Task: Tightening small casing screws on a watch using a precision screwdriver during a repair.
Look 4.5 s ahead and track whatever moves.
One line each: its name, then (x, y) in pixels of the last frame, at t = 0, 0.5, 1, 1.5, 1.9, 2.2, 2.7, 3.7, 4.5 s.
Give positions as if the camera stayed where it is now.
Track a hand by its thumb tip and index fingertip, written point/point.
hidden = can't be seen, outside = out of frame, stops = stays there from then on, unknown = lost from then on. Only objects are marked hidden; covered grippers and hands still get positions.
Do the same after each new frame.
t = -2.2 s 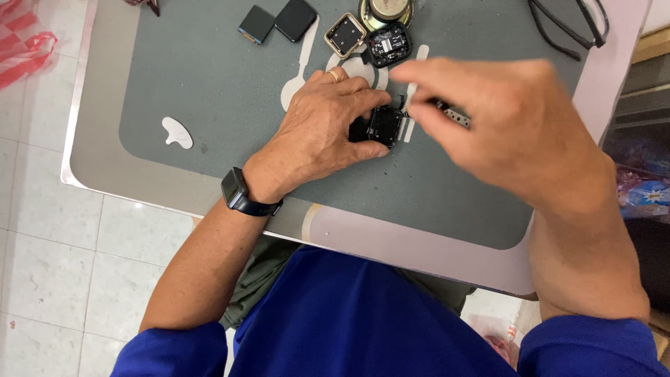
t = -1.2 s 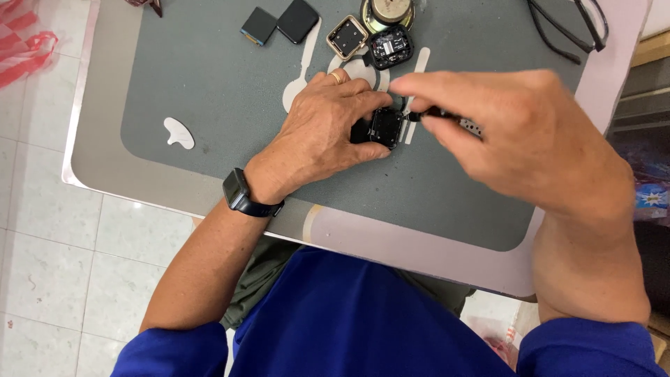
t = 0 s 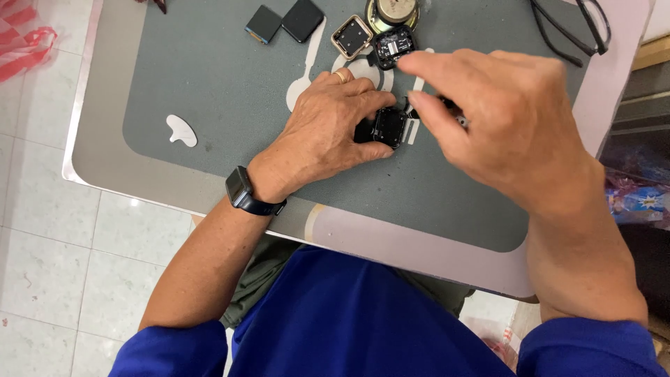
black precision screwdriver: (444, 104) (448, 102) (441, 100) (431, 108) (430, 108) (429, 108) (448, 103) (442, 105) (439, 106)
right hand: (420, 85)/(408, 65) (412, 84)/(419, 68) (409, 96)/(408, 49) (448, 106)/(397, 69) (436, 97)/(395, 70) (439, 107)/(393, 77) (427, 92)/(413, 73) (449, 97)/(412, 73) (440, 96)/(403, 75)

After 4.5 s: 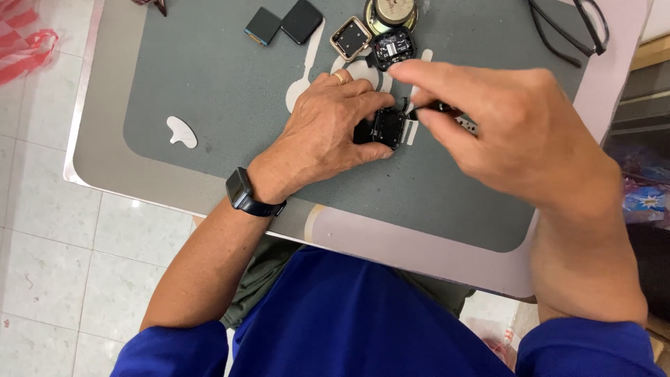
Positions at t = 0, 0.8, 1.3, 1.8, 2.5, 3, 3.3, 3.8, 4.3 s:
black precision screwdriver: (437, 107) (450, 102) (426, 116) (447, 106) (439, 109) (451, 105) (445, 108) (450, 102) (433, 104)
right hand: (438, 97)/(400, 76) (420, 87)/(423, 70) (443, 113)/(390, 83) (424, 99)/(416, 81) (426, 107)/(411, 82) (422, 93)/(419, 76) (419, 97)/(413, 79) (409, 94)/(423, 69) (438, 100)/(397, 55)

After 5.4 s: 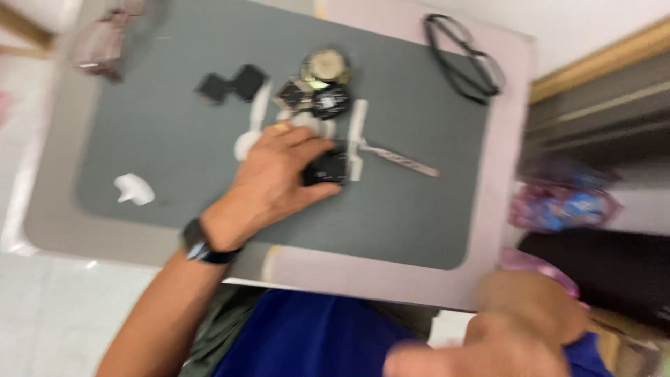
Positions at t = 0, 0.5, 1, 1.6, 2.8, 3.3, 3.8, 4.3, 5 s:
black precision screwdriver: hidden hidden hidden (356, 151) (376, 137) (379, 142) (377, 145) (366, 155) (354, 157)

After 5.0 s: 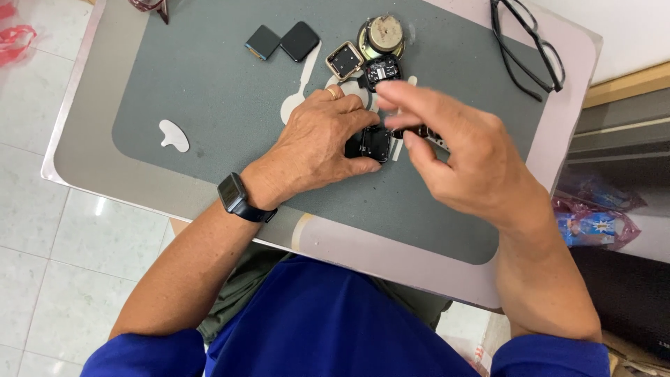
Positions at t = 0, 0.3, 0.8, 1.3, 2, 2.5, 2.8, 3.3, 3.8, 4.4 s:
black precision screwdriver: (417, 131) (424, 128) (433, 126) (430, 121) (430, 122) (425, 126) (427, 125) (421, 136) (428, 128) (429, 131)
right hand: (410, 128)/(386, 84) (413, 119)/(397, 83) (414, 110)/(402, 84) (417, 112)/(411, 71) (418, 116)/(411, 74) (423, 128)/(409, 72) (426, 117)/(409, 82) (410, 130)/(400, 108) (408, 118)/(406, 83) (405, 114)/(405, 88)

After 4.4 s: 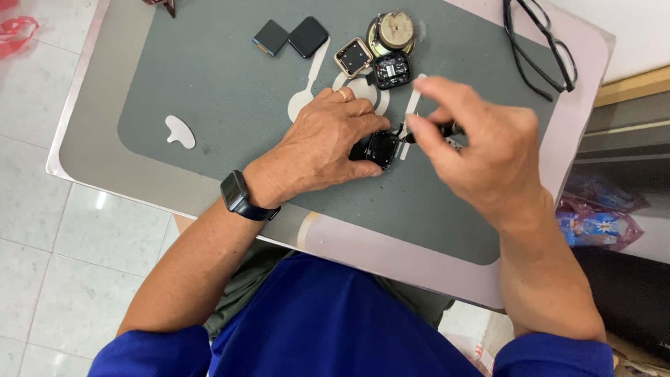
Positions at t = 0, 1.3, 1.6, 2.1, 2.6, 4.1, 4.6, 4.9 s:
black precision screwdriver: (442, 131) (438, 134) (437, 136) (444, 128) (436, 135) (440, 131) (432, 138) (431, 140)
right hand: (416, 113)/(418, 87) (425, 122)/(419, 96) (427, 132)/(414, 98) (420, 119)/(423, 91) (431, 131)/(418, 93) (426, 122)/(420, 90) (426, 131)/(409, 100) (431, 137)/(405, 105)

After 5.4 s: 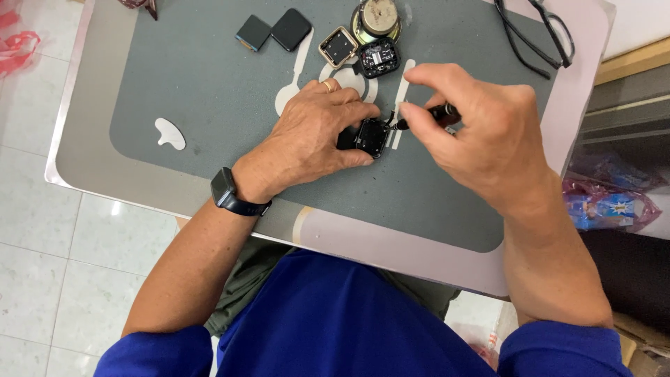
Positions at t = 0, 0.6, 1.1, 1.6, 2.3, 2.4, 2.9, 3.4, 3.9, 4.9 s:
black precision screwdriver: (434, 114) (430, 118) (427, 117) (432, 116) (427, 118) (424, 122) (421, 126) (418, 139) (506, 133) (462, 62)
black opened smartwatch casing: (372, 137) (373, 137) (372, 136) (373, 136) (371, 137) (372, 137) (371, 138) (373, 143) (366, 150) (367, 147)
left hand: (371, 164)/(377, 116) (371, 163)/(376, 117) (371, 163)/(377, 116) (371, 163)/(376, 117) (370, 164)/(378, 116) (368, 164)/(379, 116) (365, 163)/(379, 120) (385, 168)/(389, 122) (378, 165)/(384, 129) outside/(359, 9)
right hand: (409, 102)/(409, 78) (411, 110)/(401, 88) (420, 109)/(401, 76) (415, 103)/(405, 76) (402, 109)/(401, 77) (404, 113)/(398, 85) (407, 119)/(395, 97) (398, 128)/(391, 103) (455, 101)/(463, 72) (447, 68)/(456, 35)

